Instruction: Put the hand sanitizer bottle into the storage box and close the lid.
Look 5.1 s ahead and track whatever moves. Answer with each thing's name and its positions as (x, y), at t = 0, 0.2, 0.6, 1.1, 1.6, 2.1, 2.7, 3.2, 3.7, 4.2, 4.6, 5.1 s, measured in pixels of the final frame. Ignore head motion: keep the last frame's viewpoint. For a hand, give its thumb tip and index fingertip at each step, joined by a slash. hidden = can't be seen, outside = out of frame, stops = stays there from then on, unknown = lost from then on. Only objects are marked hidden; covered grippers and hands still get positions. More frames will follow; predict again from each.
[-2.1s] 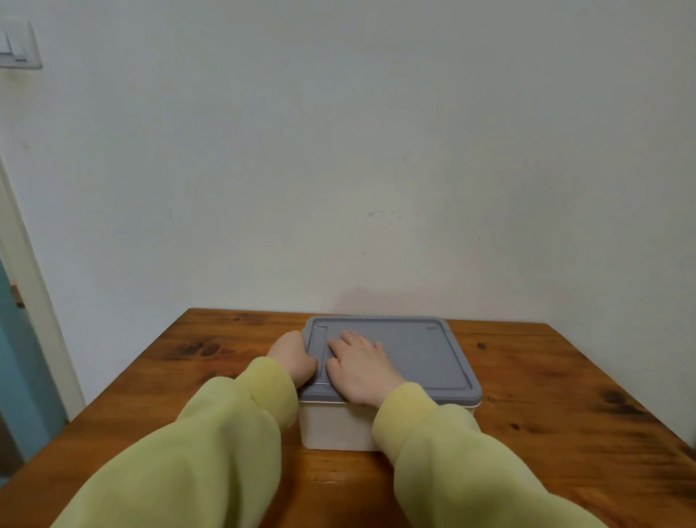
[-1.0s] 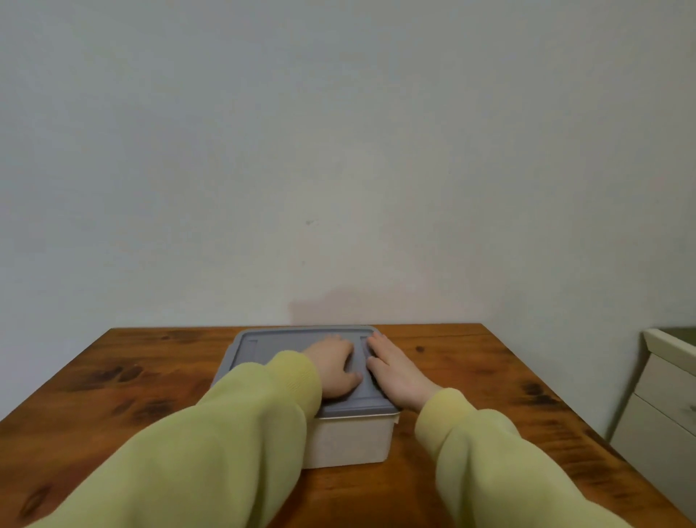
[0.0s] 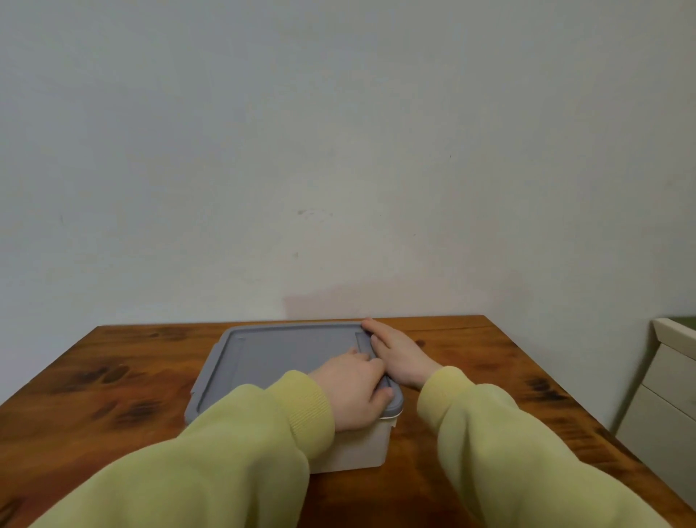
white storage box with gray lid: (298, 392) (299, 392) (297, 391) (297, 394) (296, 392) (298, 393) (297, 394) (295, 393) (295, 393) (295, 393) (293, 400) (295, 411)
left hand: (390, 386)/(377, 377) (398, 443)/(383, 363) (384, 429)/(383, 367) (387, 425)/(395, 355) (390, 384)/(389, 348) (373, 389)/(358, 333) (372, 380)/(355, 329) (372, 380)/(357, 327) (372, 379)/(356, 326) (374, 382)/(357, 325) (357, 359)/(341, 312) (202, 485)/(218, 425)
right hand: (370, 335)/(361, 321) (372, 335)/(360, 321) (375, 333)/(361, 321) (388, 339)/(383, 327) (380, 348)/(374, 370) (379, 347)/(383, 360) (366, 373)/(372, 363) (373, 360)/(379, 352) (389, 347)/(384, 373) (376, 358)/(376, 360) (374, 376)/(376, 353) (389, 428)/(365, 378)

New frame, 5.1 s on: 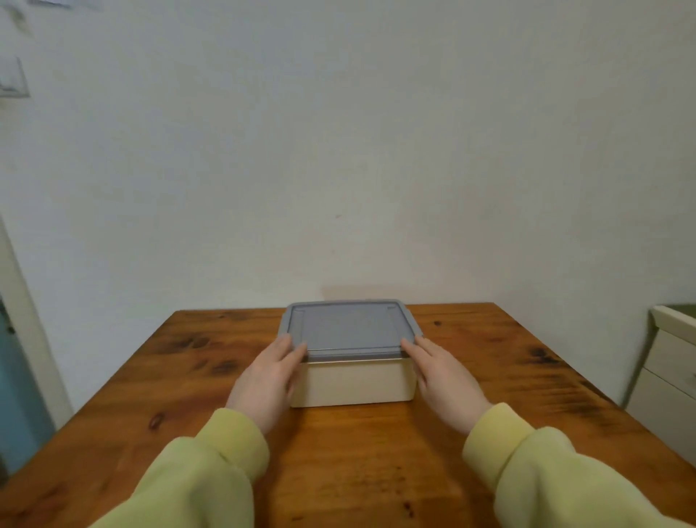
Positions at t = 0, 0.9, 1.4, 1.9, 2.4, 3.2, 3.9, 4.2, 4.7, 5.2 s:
white storage box with gray lid: (351, 351) (350, 348) (348, 336) (347, 322) (344, 309) (343, 299) stops
left hand: (292, 397)/(299, 361) (312, 378)/(313, 338) (314, 363)/(314, 327) (315, 347)/(317, 313) (315, 330)/(317, 301) (317, 319)/(318, 293) (319, 314)/(319, 288) (319, 311)/(319, 287) (318, 316)/(318, 289) (329, 311)/(320, 273)
right hand: (418, 360)/(400, 330) (417, 376)/(395, 329) (411, 359)/(391, 319) (404, 343)/(386, 308) (397, 326)/(382, 296) (390, 316)/(378, 286) stops

